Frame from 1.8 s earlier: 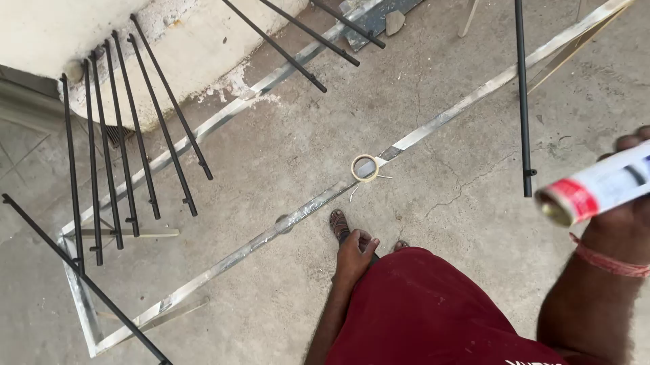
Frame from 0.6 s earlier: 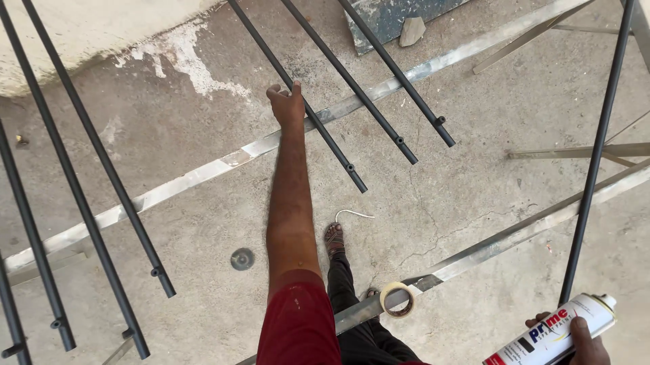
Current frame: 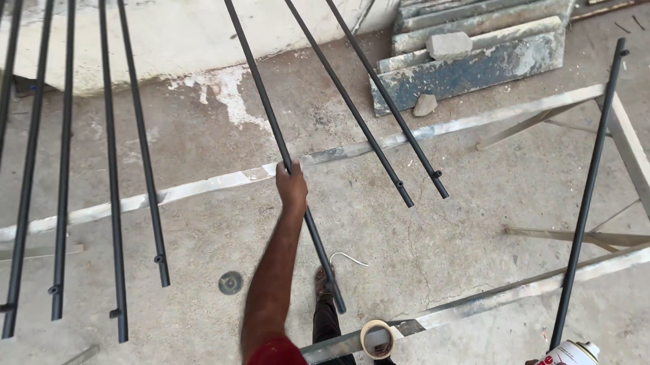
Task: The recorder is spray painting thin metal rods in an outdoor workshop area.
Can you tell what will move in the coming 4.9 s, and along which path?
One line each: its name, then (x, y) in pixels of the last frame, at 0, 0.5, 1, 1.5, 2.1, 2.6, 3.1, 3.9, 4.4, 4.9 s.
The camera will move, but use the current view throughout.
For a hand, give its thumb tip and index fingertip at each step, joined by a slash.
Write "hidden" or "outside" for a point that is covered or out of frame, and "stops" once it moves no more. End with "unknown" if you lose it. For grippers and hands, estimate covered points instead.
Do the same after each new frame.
white and red spray paint can: (569, 357) outside outside outside outside outside hidden outside outside outside
long black metal rod with side studs: (274, 127) outside outside hidden outside outside outside outside outside outside
left hand: (296, 160)/(296, 165) outside outside outside outside outside outside outside outside outside
right hand: (554, 339)/(543, 326) outside/(511, 328) outside outside outside outside unknown

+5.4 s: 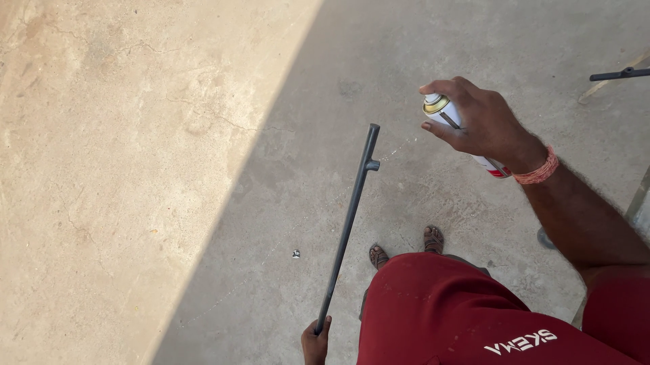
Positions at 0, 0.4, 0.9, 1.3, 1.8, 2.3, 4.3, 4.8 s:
white and red spray paint can: (465, 136) (447, 143) (468, 129) (455, 125) (454, 109) (436, 122) (424, 196) (382, 149)
long black metal rod with side studs: (336, 269) (342, 257) (348, 256) (353, 250) (350, 248) (346, 246) (334, 245) (336, 235)
left hand: (329, 315)/(326, 334) (330, 315)/(325, 331) (329, 314)/(326, 324) (336, 313)/(327, 324) (336, 316)/(333, 326) (330, 316)/(336, 332) (326, 301)/(335, 318) (324, 306)/(334, 323)
right hand: (424, 132)/(424, 91) (413, 157)/(412, 117) (437, 139)/(433, 103) (421, 124)/(424, 90) (419, 113)/(428, 84) (404, 129)/(407, 100) (402, 170)/(412, 135) (362, 157)/(356, 131)

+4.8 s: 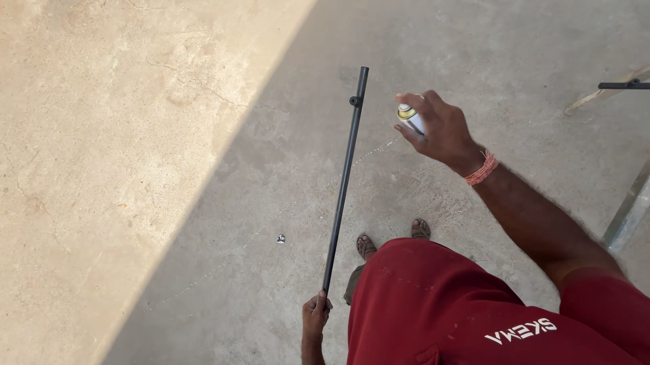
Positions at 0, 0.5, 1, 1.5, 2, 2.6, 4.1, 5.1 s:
white and red spray paint can: (422, 126) (446, 94) (417, 132) (408, 219) (427, 145) (446, 113) (429, 130) (374, 156)
long black metal rod with side studs: (337, 218) (336, 217) (338, 215) (339, 212) (343, 216) (345, 215) (340, 225) (320, 229)
left hand: (321, 289)/(330, 307) (322, 290)/(331, 308) (323, 292)/(334, 310) (323, 286)/(335, 305) (326, 288)/(337, 297) (327, 286)/(332, 290) (325, 292)/(326, 298) (311, 303)/(312, 310)
right hand: (397, 133)/(400, 103) (415, 79)/(433, 47) (391, 144)/(390, 120) (379, 241)/(357, 234) (392, 160)/(380, 143) (406, 117)/(398, 96) (388, 137)/(377, 113) (346, 164)/(331, 148)

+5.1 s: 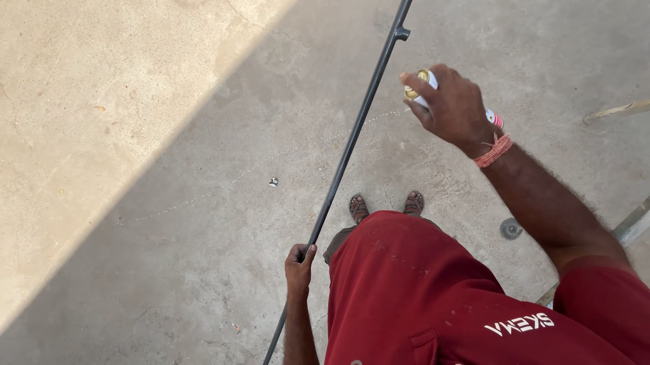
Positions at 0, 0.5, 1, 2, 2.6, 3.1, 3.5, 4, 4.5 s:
white and red spray paint can: (449, 101) (398, 176) (431, 55) (403, 170) (405, 174) (442, 61) (466, 50) (410, 136) hidden
long black metal rod with side studs: (338, 174) (328, 174) (326, 169) (339, 156) (340, 153) (319, 129) (319, 148) (325, 143) (328, 148)
left hand: (314, 246)/(313, 252) (306, 246)/(306, 251) (313, 238)/(315, 240) (330, 232)/(340, 226) (332, 232)/(349, 233) (318, 181)/(326, 173) (340, 216)/(344, 230) (345, 230)/(348, 249) (351, 239)/(354, 258)
right hand: (408, 105)/(406, 79) (364, 190)/(342, 181) (397, 65)/(404, 36) (372, 193)/(350, 187) (373, 202)/(350, 192) (407, 50)/(436, 12) (426, 47)/(459, 2) (377, 167)/(351, 161) unknown

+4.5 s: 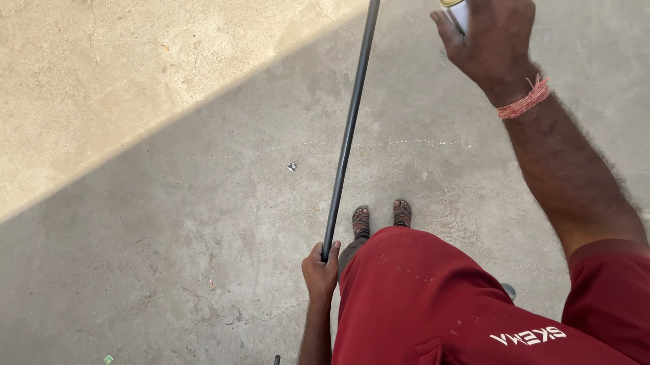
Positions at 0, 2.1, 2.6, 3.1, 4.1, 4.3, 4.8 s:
white and red spray paint can: hidden (472, 56) hidden hidden (421, 153) (410, 203) (412, 155)
long black metal rod with side studs: (345, 152) (353, 143) (356, 139) (360, 146) (347, 173) (342, 176) (338, 177)
left hand: (337, 241)/(333, 260) (327, 256)/(338, 259) (326, 256)/(341, 263) (330, 252)/(348, 263) (347, 236)/(350, 238) (345, 238)/(344, 233) (340, 230)/(337, 224)

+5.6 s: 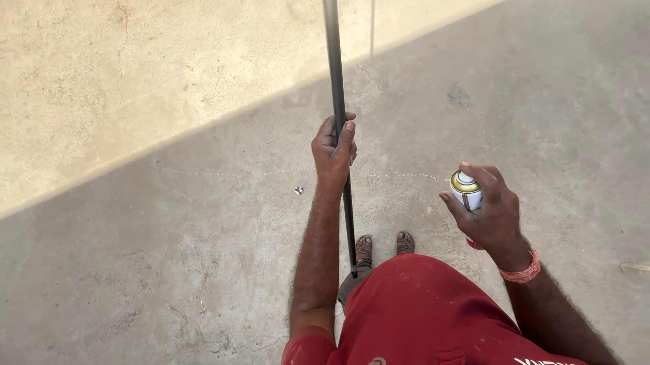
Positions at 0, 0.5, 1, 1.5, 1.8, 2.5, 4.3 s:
white and red spray paint can: (470, 203) (453, 201) (457, 113) (441, 207) (443, 196) (449, 216) (593, 263)
long black metal rod with side studs: (338, 101) (336, 107) (365, 135) (363, 122) (337, 56) (363, 63) (496, 31)
left hand: (351, 124)/(353, 118) (349, 145)/(357, 147) (370, 216)/(369, 229) (373, 215)/(370, 225) (362, 211)/(358, 220) (368, 216)/(364, 223) (440, 223)/(422, 233)
right hand: (440, 196)/(467, 166) (419, 202)/(435, 172) (402, 124)/(394, 96) (396, 220)/(363, 211) (382, 202)/(360, 188) (393, 223)/(362, 210) (530, 248)/(553, 219)

